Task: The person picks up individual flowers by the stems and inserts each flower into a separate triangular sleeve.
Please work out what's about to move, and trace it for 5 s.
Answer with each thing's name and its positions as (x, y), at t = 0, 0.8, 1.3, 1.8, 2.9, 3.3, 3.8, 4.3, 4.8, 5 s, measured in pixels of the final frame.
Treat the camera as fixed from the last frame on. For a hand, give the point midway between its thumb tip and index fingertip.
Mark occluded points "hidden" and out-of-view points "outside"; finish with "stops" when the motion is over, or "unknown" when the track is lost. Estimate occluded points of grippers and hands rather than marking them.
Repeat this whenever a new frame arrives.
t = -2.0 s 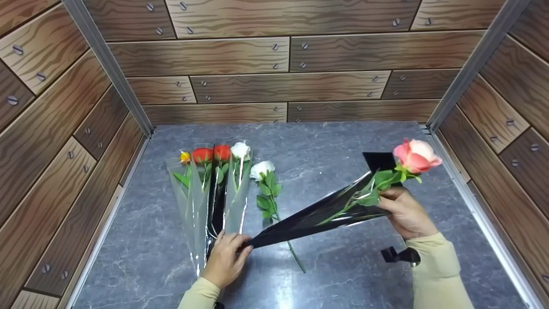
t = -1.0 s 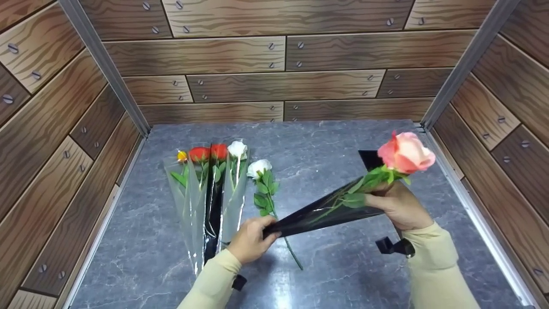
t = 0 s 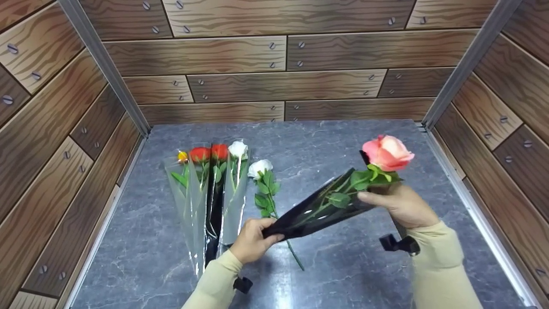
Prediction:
pink rose with green stem: (355, 185) (350, 192) (326, 201) (322, 205) (341, 186) (363, 178) (326, 154) (276, 152) (221, 163) (194, 163)
black triangular flower sleeve: (311, 215) (309, 212) (307, 215) (307, 215) (319, 204) (334, 199) (308, 182) (269, 181) (220, 194) (199, 195)
left hand: (292, 236) (293, 238) (298, 234) (299, 234) (296, 253) (290, 255) (289, 252) (271, 245) (234, 242) (221, 242)
right hand: (362, 189) (400, 160) (369, 172) (361, 175) (366, 166) (390, 159) (320, 193) (270, 217) (232, 226) (218, 232)

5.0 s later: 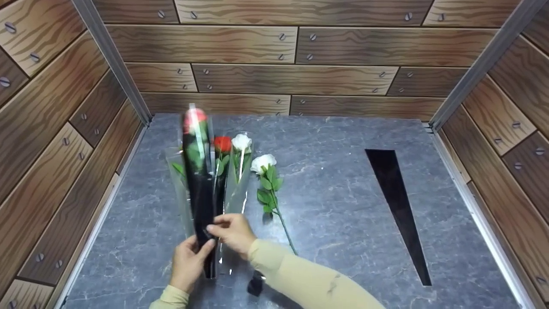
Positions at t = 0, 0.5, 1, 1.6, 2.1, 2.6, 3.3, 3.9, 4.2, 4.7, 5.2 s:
pink rose with green stem: (197, 156) (167, 170) (173, 176) (170, 179) stops
black triangular flower sleeve: (202, 189) (175, 201) (180, 205) (175, 206) stops
black triangular flower sleeve: (399, 205) (399, 205) (399, 205) (399, 205) (399, 205) (399, 205) (399, 205) (401, 202) (389, 202) (373, 212) (335, 217)
left hand: (223, 237) (204, 240) (206, 239) (201, 240) (196, 240) (187, 232) (208, 220) (213, 226) (222, 228) (253, 233) (312, 249)
right hand: (219, 227) (203, 234) (207, 234) (200, 240) (203, 245) (264, 217) (416, 226) (410, 230) (402, 232) (367, 234) (329, 240)

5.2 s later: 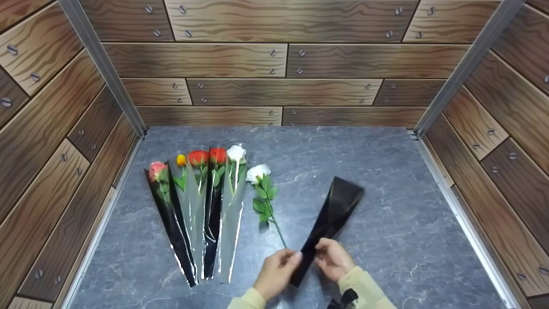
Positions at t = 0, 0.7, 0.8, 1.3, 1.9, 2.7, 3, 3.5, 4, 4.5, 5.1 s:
black triangular flower sleeve: (328, 223) (313, 241) (310, 242) (308, 236) (307, 233) (298, 227) (300, 228) (296, 226) (280, 233) (274, 233) (263, 221)
left hand: (307, 255) (289, 268) (282, 267) (260, 258) (251, 253) (242, 244) (241, 247) (243, 236) (274, 232) (264, 234) (252, 226)
right hand: (323, 245) (342, 224) (348, 222) (368, 217) (362, 217) (361, 215) (365, 212) (359, 208) (342, 212) (338, 211) (329, 208)

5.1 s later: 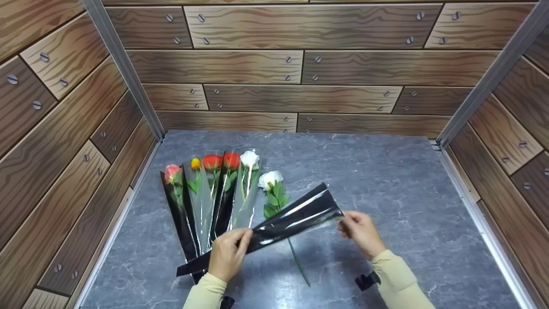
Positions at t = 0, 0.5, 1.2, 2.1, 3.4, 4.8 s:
black triangular flower sleeve: (271, 230) (256, 215) (262, 216) (267, 218) (263, 229) (276, 219)
white rose with green stem: (275, 204) (275, 204) (311, 212) (321, 210) (391, 185) (345, 189)
left hand: (260, 234) (247, 222) (252, 220) (256, 223) (255, 230) (268, 219)
right hand: (341, 219) (298, 240) (328, 237) (332, 219) (392, 187) (345, 195)

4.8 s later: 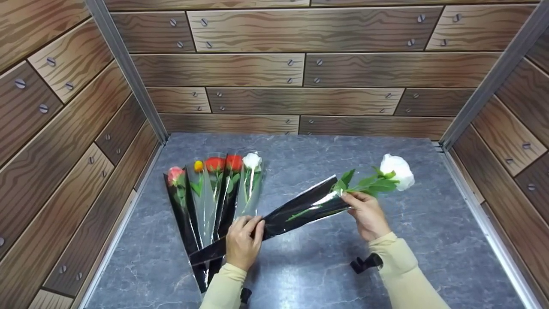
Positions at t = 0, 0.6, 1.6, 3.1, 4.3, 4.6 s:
black triangular flower sleeve: (279, 221) (290, 229) (292, 223) stops
white rose with green stem: (347, 190) (346, 196) (335, 189) (340, 197) stops
left hand: (270, 221) (283, 235) (287, 233) (290, 236) (293, 229) (291, 229)
right hand: (347, 197) (346, 200) (369, 186) (381, 184) (364, 186) (367, 184)

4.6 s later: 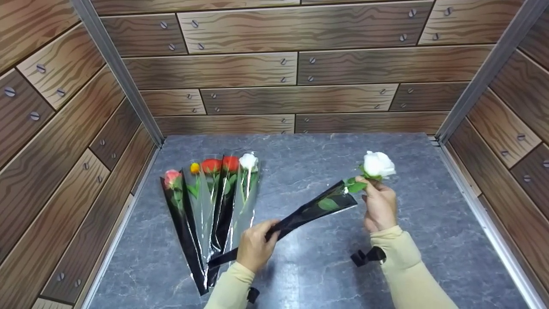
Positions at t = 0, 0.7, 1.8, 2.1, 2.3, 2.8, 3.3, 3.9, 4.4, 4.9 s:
black triangular flower sleeve: (292, 222) (291, 220) (296, 229) (295, 230) (294, 230) (291, 233) (297, 243) (298, 244) (296, 244) (293, 237)
white rose with green stem: (335, 197) (322, 200) (316, 204) (314, 205) (312, 206) (307, 211) (313, 229) (317, 231) (313, 232) (307, 221)
left hand: (288, 229) (290, 229) (295, 236) (295, 235) (297, 233) (295, 232) (298, 248) (301, 251) (302, 249) (302, 241)
right hand: (363, 181) (346, 190) (372, 177) (367, 181) (365, 185) (358, 193) (352, 198) (352, 196) (354, 195) (354, 200)

